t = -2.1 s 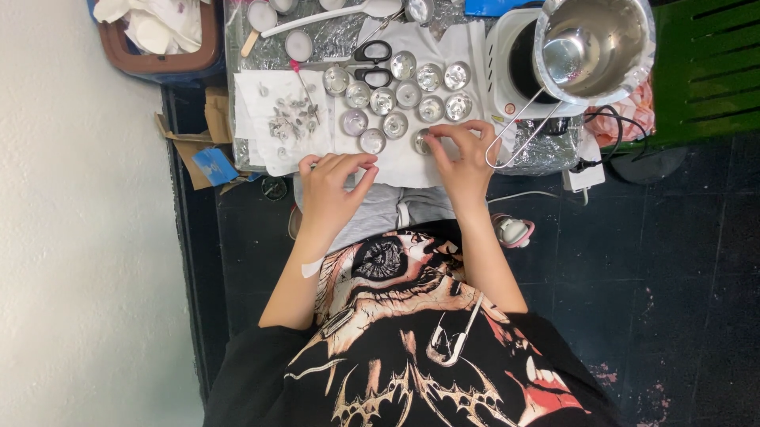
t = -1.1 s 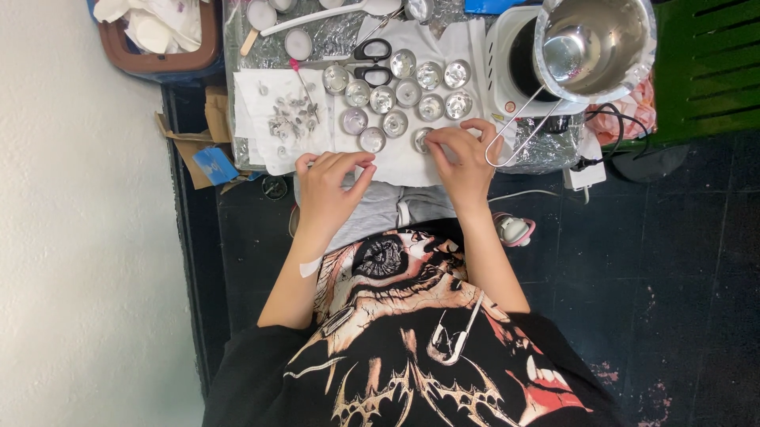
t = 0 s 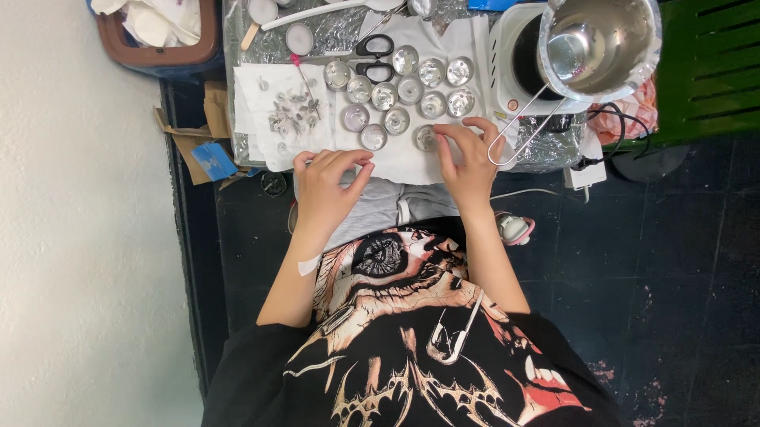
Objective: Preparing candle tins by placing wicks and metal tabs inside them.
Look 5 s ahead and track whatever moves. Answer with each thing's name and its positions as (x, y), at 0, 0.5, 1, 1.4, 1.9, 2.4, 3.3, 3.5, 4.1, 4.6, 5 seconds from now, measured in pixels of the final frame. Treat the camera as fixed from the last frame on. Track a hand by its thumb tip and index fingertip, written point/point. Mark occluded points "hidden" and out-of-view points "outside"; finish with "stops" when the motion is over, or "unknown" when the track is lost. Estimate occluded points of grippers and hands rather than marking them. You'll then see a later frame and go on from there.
left hand: (371, 165)/(368, 160) (371, 166)/(368, 160) (371, 166)/(368, 160) (371, 166)/(369, 161) (411, 185)/(409, 173) (407, 187)/(404, 176) stops
right hand: (437, 137)/(438, 130) (445, 133)/(445, 121) (436, 132)/(437, 123) (438, 136)/(442, 128) (435, 137)/(438, 133) (423, 129)/(425, 124) (432, 132)/(433, 127) stops

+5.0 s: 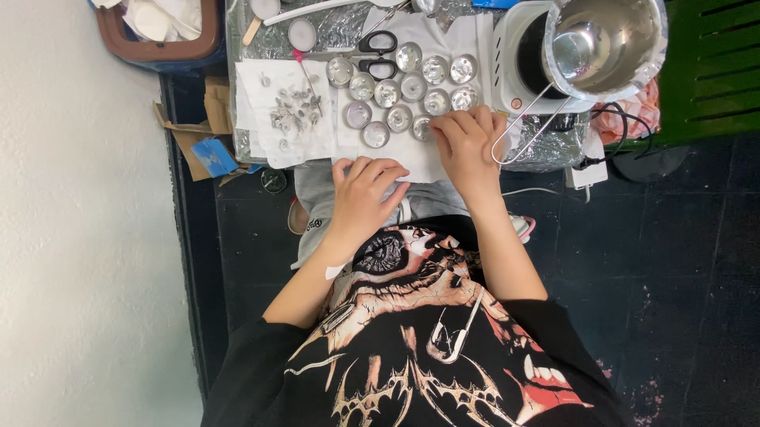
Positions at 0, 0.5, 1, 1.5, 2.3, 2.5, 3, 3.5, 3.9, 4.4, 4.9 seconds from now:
short wick with metal tab: hidden hidden hidden hidden hidden hidden hidden (295, 122) (298, 133) (321, 162) (368, 154)
left hand: (406, 186)/(404, 176) (406, 186)/(403, 176) (406, 186)/(403, 175) (339, 148)/(333, 137) (313, 122)/(305, 113) (310, 127)/(301, 116) (305, 131)/(294, 128) (292, 126)/(285, 114) (289, 138)/(278, 113) (303, 136)/(299, 126) (365, 164)/(361, 153)
right hand: (433, 130)/(434, 122) (431, 130)/(432, 124) (432, 130)/(432, 124) (440, 137)/(436, 126) (390, 162)/(388, 156) (362, 163)/(357, 152) (326, 164)/(315, 145) (314, 148)/(306, 123) (309, 143)/(309, 137) (323, 165)/(326, 158) (374, 157)/(376, 150)

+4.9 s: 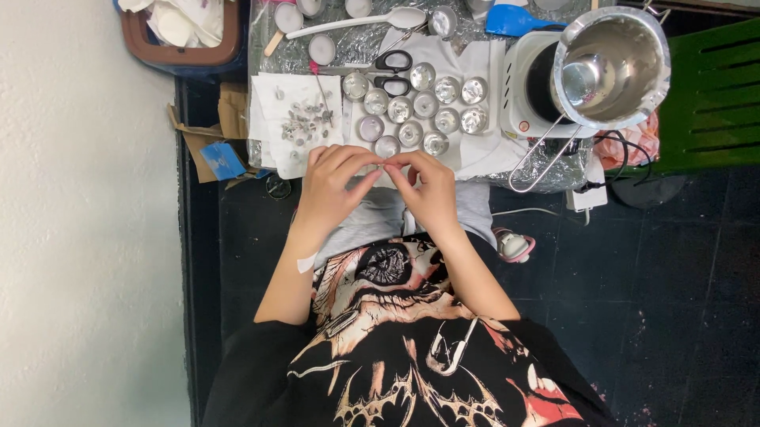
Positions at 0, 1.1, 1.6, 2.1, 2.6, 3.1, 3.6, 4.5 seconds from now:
short wick with metal tab: (382, 165) (482, 138) (459, 93) (455, 93) (456, 91) (440, 98) stops
left hand: (379, 174)/(376, 164) (442, 212)/(443, 197) (437, 219)/(439, 202) (435, 219)/(437, 205) (435, 219)/(437, 204) (426, 213)/(428, 198) (313, 136)/(306, 119) (311, 117)/(308, 110)
right hand: (387, 169)/(390, 162) (477, 141)/(482, 142) (458, 95)/(464, 93) (454, 95)/(459, 94) (456, 94)/(460, 92) (457, 113)/(461, 106) (438, 134)/(443, 127) (376, 161)/(377, 149)

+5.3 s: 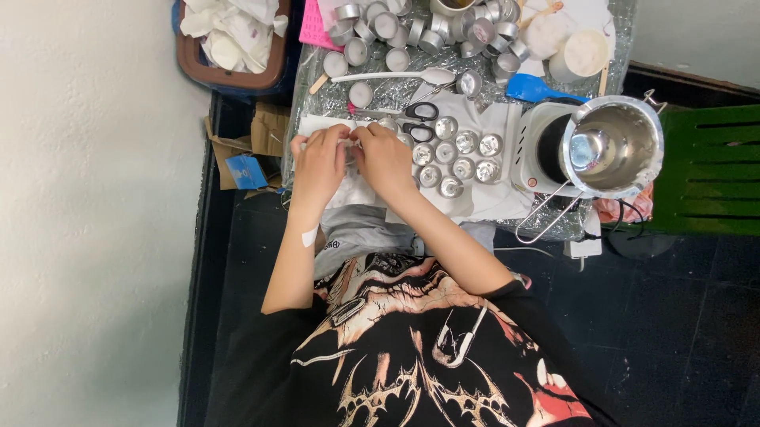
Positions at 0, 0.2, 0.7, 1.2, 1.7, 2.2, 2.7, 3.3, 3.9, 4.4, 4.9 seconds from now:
short wick with metal tab: (349, 141) (353, 144) (388, 132) (421, 131) (452, 123) (451, 131) stops
short wick with metal tab: hidden hidden hidden hidden hidden hidden hidden hidden (339, 153) (359, 157) (387, 160)
left hand: (343, 145)/(347, 132) (344, 151)/(347, 139) (347, 150)/(349, 140) (378, 161)/(378, 150) (360, 169)/(358, 162) (360, 171)/(358, 166) (359, 172)/(356, 166) (362, 165)/(361, 162) (337, 152)/(332, 143) (355, 160)/(350, 150) (385, 163)/(381, 156)
right hand: (357, 149)/(356, 137) (359, 150)/(362, 145) (393, 135)/(396, 129) (425, 136)/(426, 131) (455, 123)/(458, 119) (455, 131)/(458, 129) (454, 133)/(457, 130) (423, 142)/(428, 137) (351, 167)/(354, 154) (365, 166)/(363, 158) (395, 178)/(399, 167)

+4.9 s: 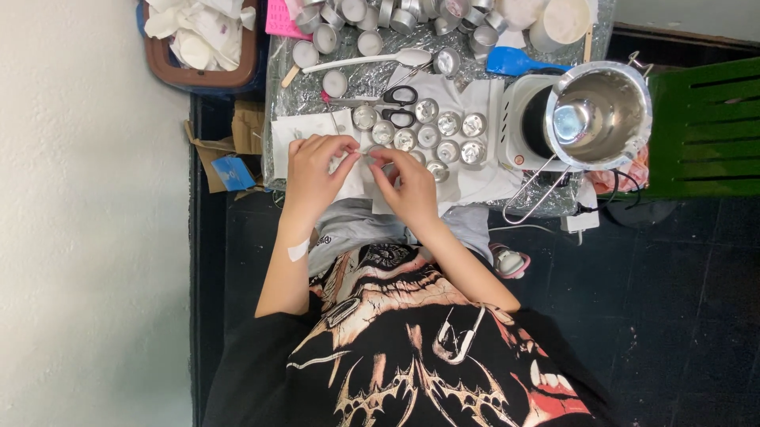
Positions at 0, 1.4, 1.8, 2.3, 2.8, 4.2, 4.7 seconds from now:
short wick with metal tab: (361, 152) (366, 106) (362, 106) (365, 109) (367, 107) (364, 124) (364, 124)
left hand: (359, 155)/(353, 149) (360, 110)/(359, 105) (353, 107)/(356, 99) (359, 112)/(360, 107) (360, 112)/(361, 108) (346, 112)/(358, 104) (315, 158)/(315, 149)
right hand: (372, 170)/(374, 158) (389, 191)/(387, 180) (388, 192)/(387, 182) (387, 192)/(386, 183) (387, 193)/(386, 183) (385, 197)/(384, 187) (377, 197)/(375, 186)

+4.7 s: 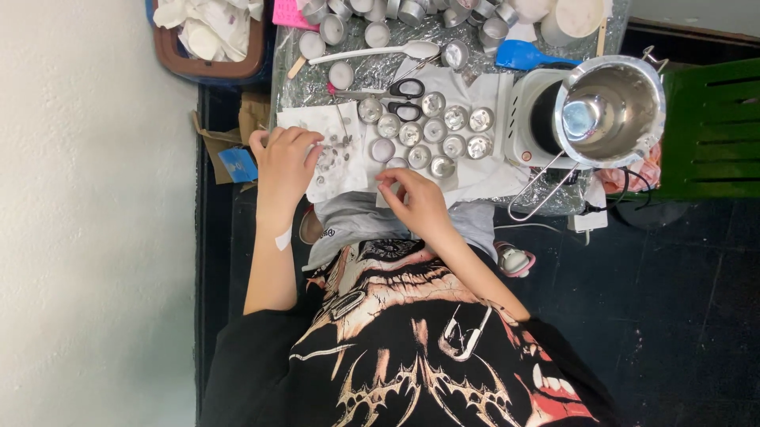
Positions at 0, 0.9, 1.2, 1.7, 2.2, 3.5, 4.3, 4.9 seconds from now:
short wick with metal tab: hidden hidden (323, 125) (367, 146) (415, 137) (407, 166) (463, 126) (476, 123)
left hand: (320, 147)/(319, 139) (320, 163)/(315, 141) (321, 160)/(313, 140) (359, 167)/(357, 146) (363, 161)/(363, 148) (402, 174)/(403, 162) (460, 131)/(458, 126) (474, 123)/(473, 121)
right hand: (381, 188)/(379, 177) (327, 137)/(330, 131) (326, 131)/(333, 128) (365, 157)/(365, 149) (418, 147)/(417, 146) (410, 170)/(416, 164) (443, 200)/(452, 190) (441, 202)/(447, 201)

